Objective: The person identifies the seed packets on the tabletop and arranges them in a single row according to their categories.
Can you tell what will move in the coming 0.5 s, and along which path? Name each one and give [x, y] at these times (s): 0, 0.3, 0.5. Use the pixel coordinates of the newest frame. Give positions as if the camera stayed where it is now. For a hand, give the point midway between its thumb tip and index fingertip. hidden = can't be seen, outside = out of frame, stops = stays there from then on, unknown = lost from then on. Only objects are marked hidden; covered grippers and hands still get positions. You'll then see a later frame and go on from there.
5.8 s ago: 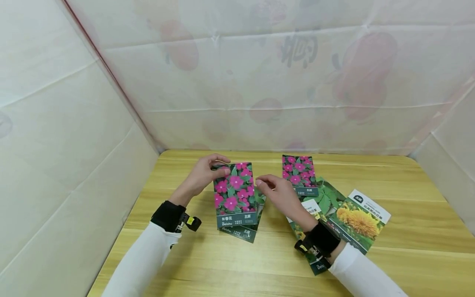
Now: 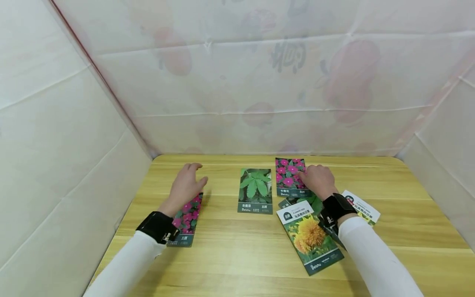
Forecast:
left hand: [199, 173] [217, 173] [223, 174]

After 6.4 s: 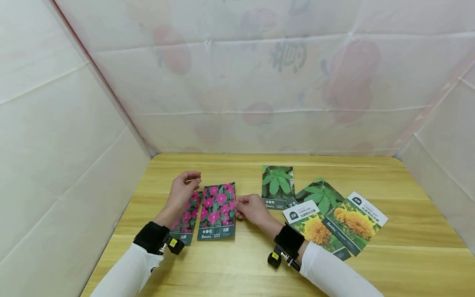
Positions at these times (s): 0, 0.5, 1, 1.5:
left hand: [194, 177] [195, 179] [217, 209] [219, 219]
right hand: [231, 208] [230, 213] [239, 203] [256, 191]

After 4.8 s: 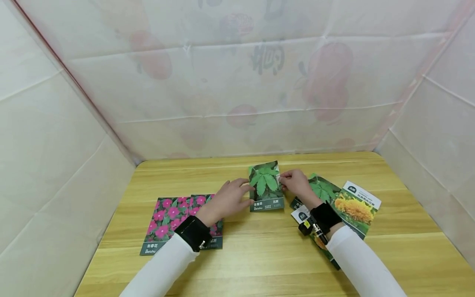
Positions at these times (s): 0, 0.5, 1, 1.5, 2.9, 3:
green leaf seed packet: [266, 186] [260, 195] [254, 208] [248, 217] [244, 218] [244, 218]
left hand: [251, 198] [235, 188] [223, 191] [221, 198] [235, 218] [235, 216]
right hand: [277, 180] [272, 187] [267, 199] [260, 208] [278, 199] [283, 198]

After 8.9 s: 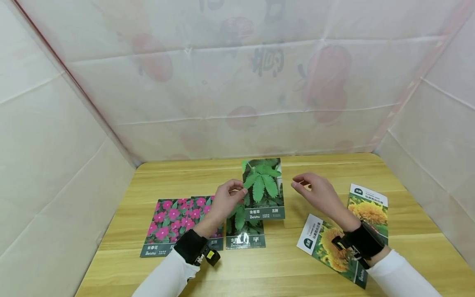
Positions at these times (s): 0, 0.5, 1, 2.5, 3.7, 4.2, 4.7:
green leaf seed packet: [263, 189] [261, 187] [260, 187] [266, 190] [284, 211] [283, 216] [283, 218]
yellow flower seed packet: [334, 251] [334, 250] [339, 233] [339, 221] stops
left hand: [243, 191] [240, 189] [240, 190] [246, 192] [227, 188] stops
right hand: [291, 182] [310, 214] [326, 204] [282, 181] [299, 200] [296, 207] [298, 209]

